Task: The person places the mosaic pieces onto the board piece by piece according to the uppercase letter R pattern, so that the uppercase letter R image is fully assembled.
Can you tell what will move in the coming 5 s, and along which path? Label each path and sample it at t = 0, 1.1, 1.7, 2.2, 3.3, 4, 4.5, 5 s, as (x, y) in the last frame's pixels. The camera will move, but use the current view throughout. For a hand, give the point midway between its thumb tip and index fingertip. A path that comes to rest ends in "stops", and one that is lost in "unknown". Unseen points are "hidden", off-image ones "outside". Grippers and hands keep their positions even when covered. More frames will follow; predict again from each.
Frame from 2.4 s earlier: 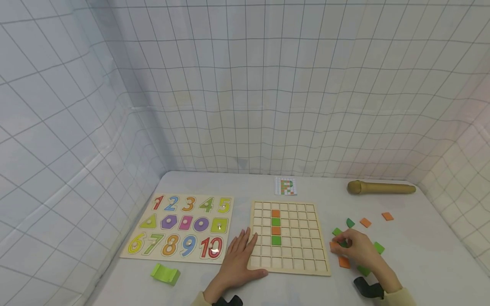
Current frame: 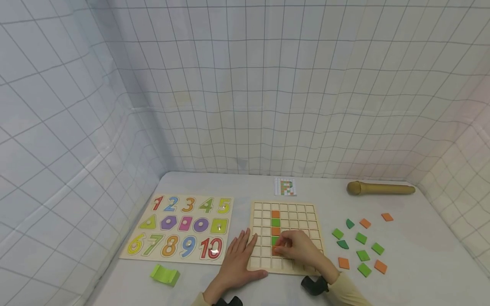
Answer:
right hand: (268, 248) (269, 249) (269, 250) (288, 233) (326, 228) (327, 233) stops

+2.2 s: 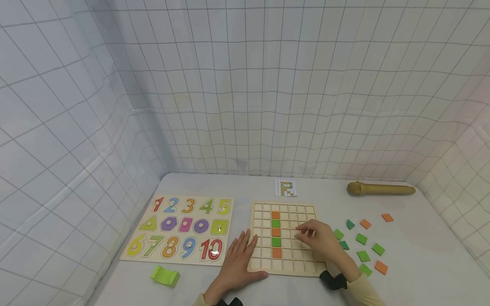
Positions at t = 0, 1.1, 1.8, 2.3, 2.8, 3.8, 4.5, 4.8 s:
light green square tile: (338, 235) (338, 235) (338, 234) (338, 234) (337, 234) (287, 253) (277, 262) (277, 263)
right hand: (288, 234) (326, 229) (327, 234) (328, 235) (326, 234) (279, 251) (268, 260) (268, 262)

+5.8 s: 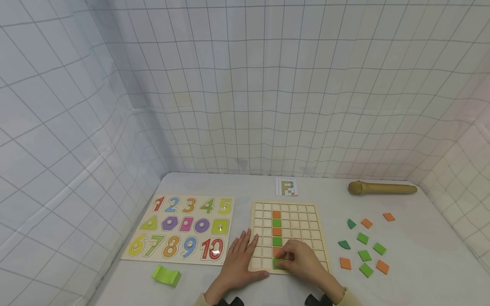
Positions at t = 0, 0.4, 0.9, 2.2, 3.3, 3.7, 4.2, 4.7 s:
right hand: (268, 262) (269, 262) (269, 263) (336, 228) (356, 236) stops

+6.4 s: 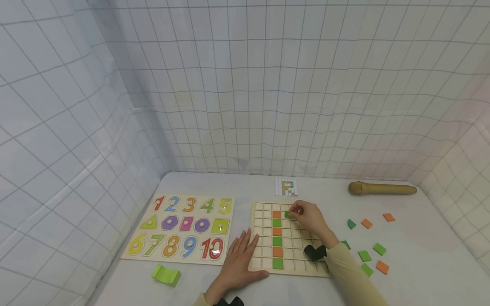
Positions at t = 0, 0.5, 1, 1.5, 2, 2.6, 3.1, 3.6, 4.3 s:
right hand: (282, 213) (279, 213) (278, 215) (278, 215) (278, 214) (306, 201) (343, 201) (355, 212) (357, 221)

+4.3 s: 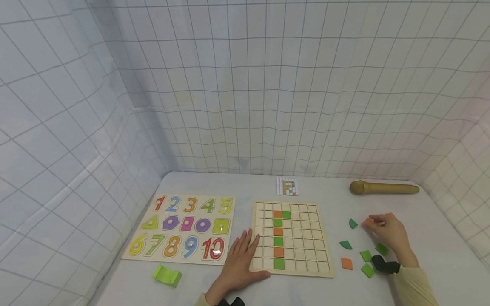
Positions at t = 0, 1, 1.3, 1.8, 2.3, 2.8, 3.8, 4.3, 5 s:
orange square tile: (368, 223) (368, 223) (369, 223) (369, 223) (357, 214) (323, 208) (297, 213) stops
right hand: (358, 221) (359, 223) (360, 223) (361, 224) (350, 216) (316, 207) (290, 212) stops

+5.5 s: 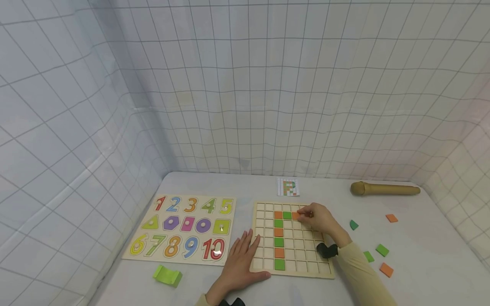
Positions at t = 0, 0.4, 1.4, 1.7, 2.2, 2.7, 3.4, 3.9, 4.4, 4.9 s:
dark green quarter-circle tile: (354, 224) (354, 224) (354, 224) (354, 224) (353, 223) (354, 224) (351, 226) (352, 226) (335, 214) (309, 213)
right hand: (290, 216) (291, 214) (333, 210) (337, 215) (340, 223) (342, 226) (344, 226) (346, 227) (328, 216) (303, 214)

